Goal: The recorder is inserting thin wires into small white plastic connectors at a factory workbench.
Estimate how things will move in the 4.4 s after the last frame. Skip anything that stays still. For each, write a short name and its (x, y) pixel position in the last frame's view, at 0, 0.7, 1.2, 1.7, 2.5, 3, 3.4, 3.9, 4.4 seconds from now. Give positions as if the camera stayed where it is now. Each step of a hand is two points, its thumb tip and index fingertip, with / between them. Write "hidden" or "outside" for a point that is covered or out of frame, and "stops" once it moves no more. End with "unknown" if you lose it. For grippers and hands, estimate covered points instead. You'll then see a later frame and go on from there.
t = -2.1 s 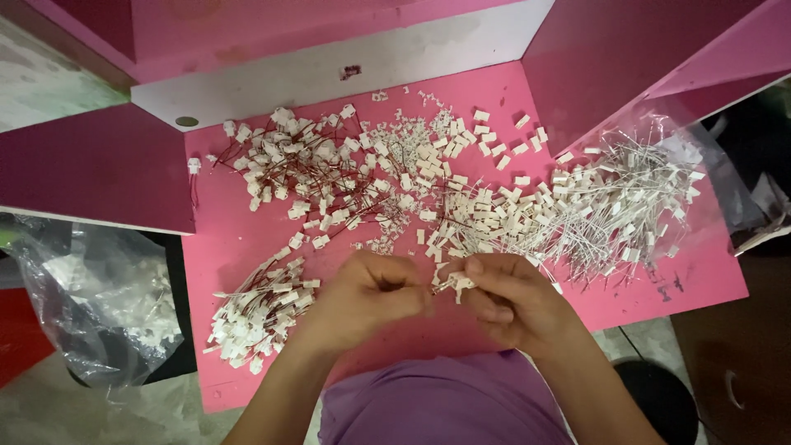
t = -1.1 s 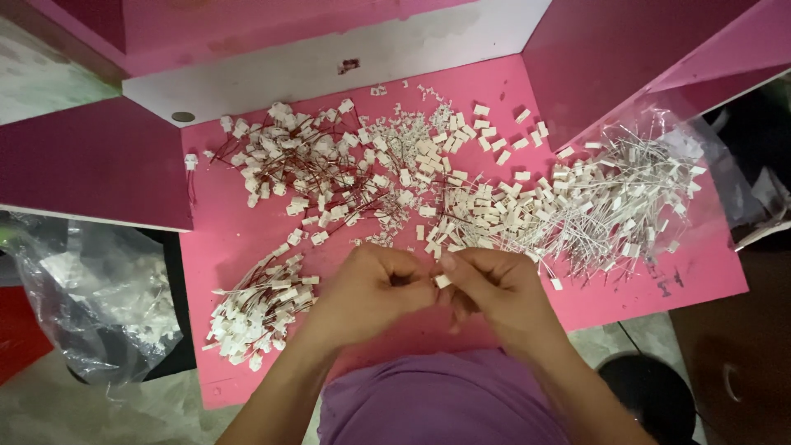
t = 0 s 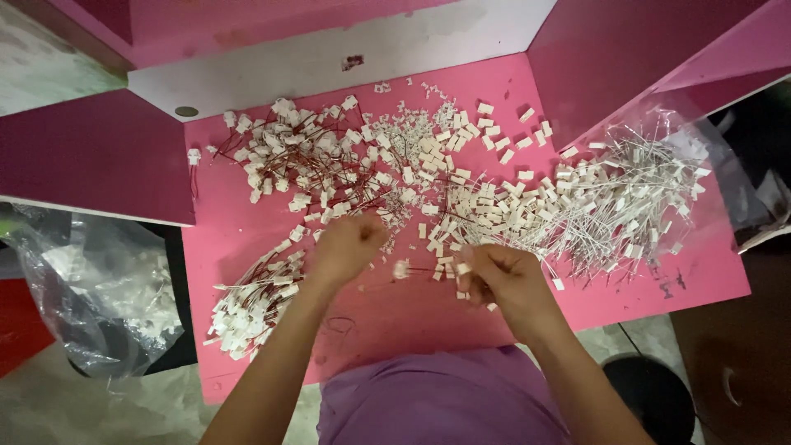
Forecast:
white rectangular connector housing: (462, 268) (437, 287) (440, 275) (440, 271) (444, 261) (447, 259) (447, 263) (454, 293) (448, 288)
red wire pair with white plug: (417, 269) (406, 300) hidden hidden (416, 264) (419, 277) (421, 285) (424, 294) (414, 295)
left hand: (384, 234)/(383, 243) (408, 249)/(408, 244) (429, 258)/(431, 247) (428, 261)/(426, 250) (436, 271)/(438, 252) (433, 276)/(434, 257) (435, 273)/(440, 253) (423, 245)/(430, 241) (423, 241)/(415, 239)
right hand: (470, 250)/(457, 268) (433, 274)/(436, 289) (442, 262)/(431, 260) (444, 258)/(435, 262) (451, 252)/(445, 254) (460, 247)/(459, 258) (456, 247)/(458, 261) (462, 278)/(455, 288) (446, 275)/(441, 286)

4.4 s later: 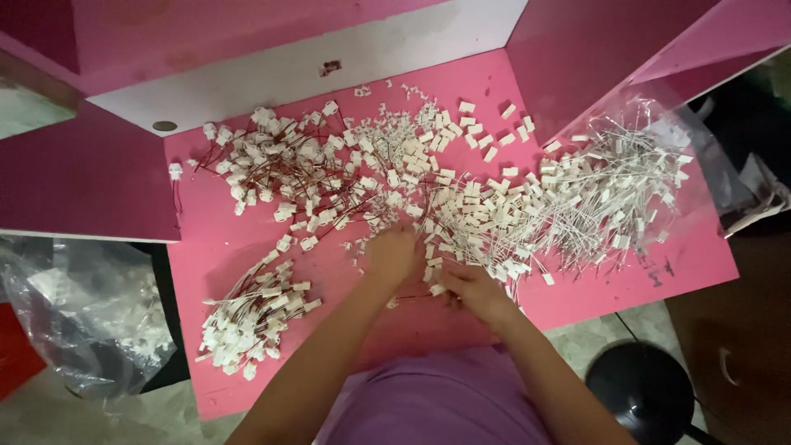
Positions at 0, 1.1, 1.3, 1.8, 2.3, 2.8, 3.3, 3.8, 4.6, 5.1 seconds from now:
white rectangular connector housing: (438, 289) (492, 274) (501, 272) (501, 278) (492, 265) (487, 266) (470, 268) (460, 251) (469, 251) (452, 263)
red wire pair with white plug: (404, 298) (456, 312) (464, 311) (457, 316) (469, 274) (463, 276) hidden hidden hidden hidden
white wire pair with small plug: hidden (450, 234) (455, 240) (440, 255) (416, 264) (427, 267) (438, 259) (420, 249) (428, 263) (434, 272)
left hand: (412, 242)/(404, 241) (441, 241)/(444, 237) (450, 255)/(449, 253) (443, 268)/(439, 267) (446, 276)/(444, 274) (451, 282)/(445, 280) (453, 277)/(445, 279) (438, 261)/(443, 248) (427, 278)/(428, 266) (441, 289)/(439, 281)
right hand: (435, 276)/(431, 287) (476, 241)/(462, 234) (489, 232)/(475, 230) (492, 240)/(481, 228) (500, 226)/(482, 253) (491, 226)/(477, 251) (478, 231)/(464, 254) (483, 235)/(453, 241) (490, 241)/(471, 238) (470, 253)/(454, 250)

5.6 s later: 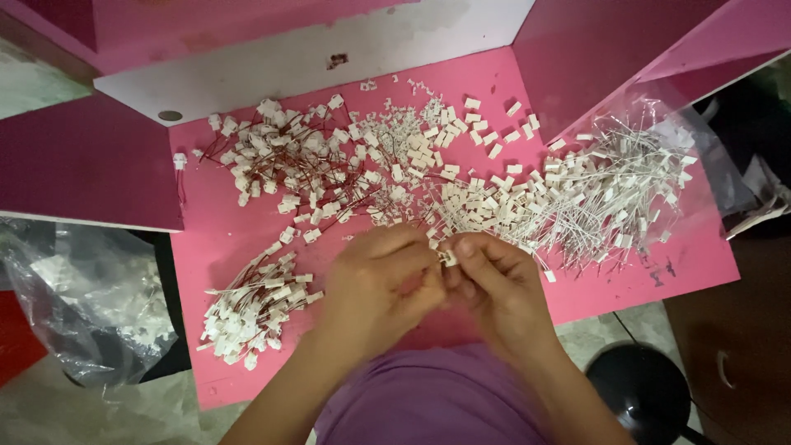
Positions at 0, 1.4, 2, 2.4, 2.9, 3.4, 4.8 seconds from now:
white rectangular connector housing: (449, 258) (440, 255) (457, 253) (462, 273) (426, 276) (427, 279) (433, 255)
white wire pair with small plug: hidden (417, 262) (431, 257) (426, 285) (408, 287) (406, 294) hidden
left hand: (433, 273)/(431, 265) (426, 263)/(421, 251) (410, 257)/(416, 244) (378, 260)/(371, 263) (414, 259)/(421, 247) (421, 264)/(422, 251) (419, 268)/(421, 248)
right hand: (469, 248)/(451, 247) (458, 244)/(442, 246) (466, 242)/(451, 247) (463, 259)/(455, 263) (425, 265)/(420, 272) (425, 262)/(422, 275) (445, 246)/(445, 253)

